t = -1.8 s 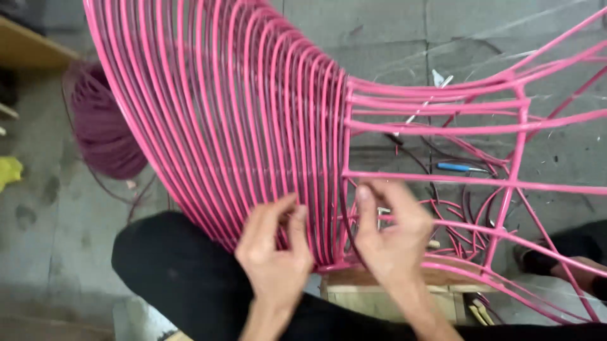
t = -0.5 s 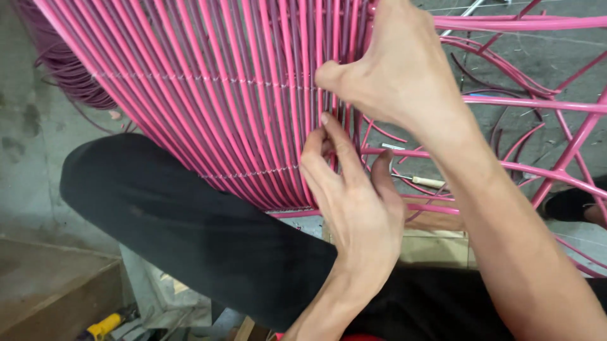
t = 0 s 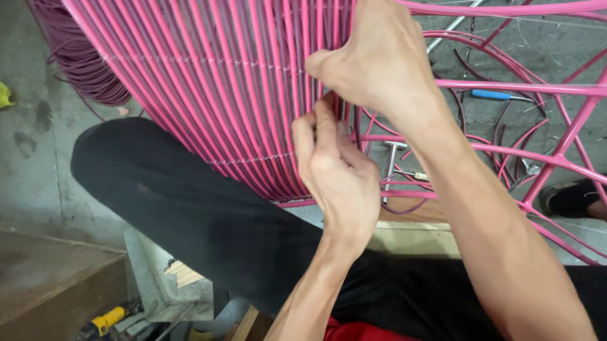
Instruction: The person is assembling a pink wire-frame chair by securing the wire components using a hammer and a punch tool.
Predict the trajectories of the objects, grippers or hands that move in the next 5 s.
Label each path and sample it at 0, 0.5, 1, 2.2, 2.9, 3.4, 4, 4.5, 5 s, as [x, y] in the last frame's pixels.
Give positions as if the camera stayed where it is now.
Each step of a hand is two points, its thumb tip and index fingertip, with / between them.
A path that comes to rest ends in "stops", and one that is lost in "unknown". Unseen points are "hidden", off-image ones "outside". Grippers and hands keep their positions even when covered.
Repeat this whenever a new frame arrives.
pink wire-frame chair: [327, 71] [335, 81] [339, 87] [344, 84] [348, 77] [353, 80] [344, 87] [337, 91] [340, 98]
dark purple weaving strand: [357, 128] [356, 130] [361, 134] [363, 132] hidden hidden [364, 173] [363, 200] [355, 170]
left hand: [337, 128]/[322, 94] [367, 148]/[326, 108] [347, 140]/[323, 102] [345, 139]/[321, 108] [356, 133]/[314, 100] [348, 131]/[312, 97] [367, 19]/outside [377, 119]/[350, 55] [306, 84]/[216, 41]
right hand: [321, 54]/[353, 15] [330, 56]/outside [337, 54]/outside [323, 47]/[359, 12] [314, 31]/outside [326, 46]/outside [363, 86]/[368, 61] [403, 97]/[399, 66] [388, 100]/[378, 86]

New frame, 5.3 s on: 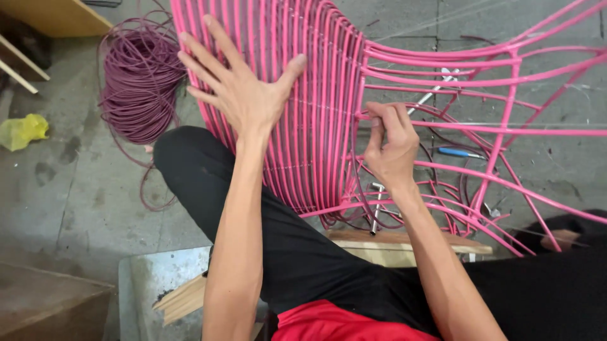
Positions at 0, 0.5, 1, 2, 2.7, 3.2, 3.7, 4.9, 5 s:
pink wire-frame chair: [349, 114] [354, 110] [356, 109] [356, 110] [356, 108] [365, 106] [362, 107] [350, 110] [351, 110]
dark purple weaving strand: [355, 161] [353, 160] [350, 159] [349, 166] [352, 174] hidden hidden hidden hidden
left hand: [302, 59]/[204, 21] [316, 69]/[278, 30] [328, 68]/[291, 29] [354, 92]/[342, 52] [356, 92]/[343, 52] [379, 215]/[373, 200] [285, 290]/[282, 289] [214, 27]/[182, 21] [213, 30]/[179, 19]
right hand: [379, 118]/[371, 105] [367, 125]/[361, 117] [364, 129]/[356, 118] [363, 129]/[360, 118] [365, 131]/[376, 109] [368, 130]/[376, 110] [365, 129]/[372, 110] [358, 135]/[361, 120] [358, 134]/[361, 120]

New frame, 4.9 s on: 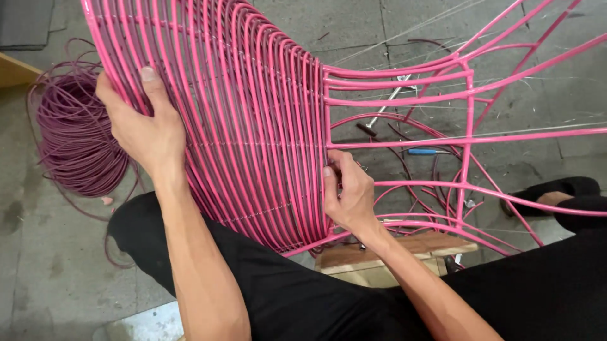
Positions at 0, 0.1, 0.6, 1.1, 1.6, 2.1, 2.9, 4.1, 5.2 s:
pink wire-frame chair: [318, 145] [319, 144] [320, 144] [323, 143] [322, 141] [322, 141] [318, 130] [331, 133] [330, 117]
dark purple weaving strand: hidden hidden hidden hidden hidden hidden [328, 179] [339, 173] [349, 185]
left hand: [147, 71]/[105, 67] [147, 75]/[101, 65] [149, 74]/[100, 62] [151, 76]/[104, 62] [153, 73]/[103, 61] [155, 64]/[105, 55] [159, 38]/[109, 38] [171, 24]/[123, 20] [374, 128]/[363, 69]
right hand: [330, 168]/[330, 153] [330, 168]/[330, 153] [331, 166]/[332, 152] [332, 165]/[332, 152] [332, 164]/[333, 150] [331, 164]/[332, 149] [332, 206]/[330, 202] [309, 229]/[307, 234] [299, 225]/[307, 208]

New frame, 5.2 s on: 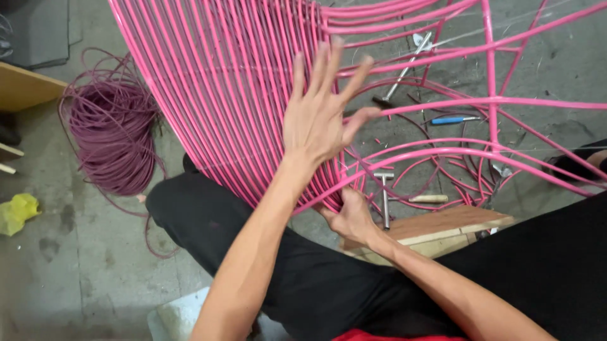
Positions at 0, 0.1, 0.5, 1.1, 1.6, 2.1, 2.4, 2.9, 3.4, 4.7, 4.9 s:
pink wire-frame chair: [327, 95] [329, 91] [335, 93] [329, 103] [329, 108] [341, 111] [338, 114] [332, 110] [337, 101] stops
dark purple weaving strand: [358, 159] [357, 153] [349, 135] [334, 102] [336, 128] [349, 148] [349, 148] hidden hidden hidden hidden
left hand: [371, 98]/[349, 39] [377, 102]/[354, 44] [366, 108]/[333, 55] [334, 159]/[303, 136] [353, 207]/[347, 204] [328, 167]/[310, 167] [323, 168]/[309, 170] [321, 166]/[314, 184] [321, 165]/[314, 184] [324, 173]/[318, 187] [325, 174]/[318, 187]
right hand: [315, 207]/[320, 190] [316, 198]/[324, 188] [353, 183]/[349, 178] [326, 113]/[353, 122] [329, 135]/[360, 139] [331, 153]/[361, 152] [334, 152]/[363, 153] [317, 151]/[354, 140] [316, 147]/[358, 132] [308, 151]/[349, 124] [308, 152]/[348, 126]

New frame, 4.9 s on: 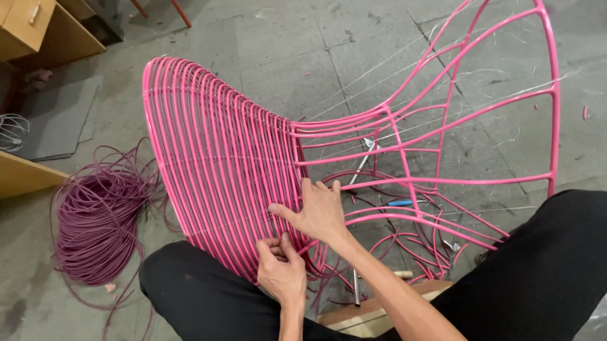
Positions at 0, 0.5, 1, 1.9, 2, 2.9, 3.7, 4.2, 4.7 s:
pink wire-frame chair: [298, 172] [295, 172] [292, 175] [290, 180] [291, 179] [293, 177] [293, 187] stops
left hand: [285, 233]/[278, 245] [285, 234]/[279, 244] [283, 236]/[277, 245] [285, 239]/[278, 247] [285, 239]/[278, 247] [286, 237]/[277, 242] [272, 236]/[264, 247] [280, 237]/[274, 250] [240, 151]/[197, 146]
right hand: [271, 212]/[306, 196] [270, 212]/[304, 194] [272, 211]/[304, 193] [271, 211]/[304, 197] [271, 210]/[304, 197] [272, 207]/[306, 193] [278, 230]/[303, 203] [282, 227]/[312, 209] [286, 244]/[314, 219]

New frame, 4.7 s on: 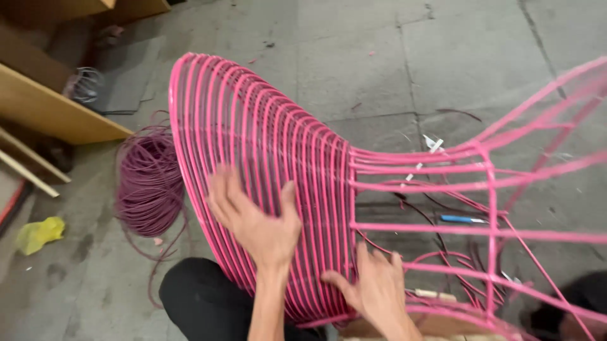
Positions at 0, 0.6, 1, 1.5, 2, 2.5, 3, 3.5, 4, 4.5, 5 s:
pink wire-frame chair: [341, 213] [344, 198] [347, 197] [359, 187] [358, 191] [357, 195] [357, 188] [355, 187] [349, 181] [358, 193] [349, 208]
dark purple weaving strand: hidden hidden hidden hidden hidden hidden hidden hidden hidden [368, 294] [359, 317]
left hand: [283, 181]/[236, 172] [293, 176]/[237, 160] [297, 179]/[242, 161] [236, 146]/[191, 139] [224, 167]/[184, 160] [221, 172]/[182, 172] [225, 164]/[184, 166] [228, 163]/[185, 159] [336, 185]/[307, 154] [379, 204]/[363, 160] [368, 201]/[376, 151]
right hand: [324, 277]/[360, 249] [327, 282]/[364, 248] [338, 290]/[363, 266] [362, 198]/[392, 178] [363, 196]/[378, 172] [365, 199]/[378, 175] [362, 192]/[377, 170] [347, 193]/[377, 171] [346, 206]/[371, 173] [368, 339]/[367, 338] outside/[395, 334]

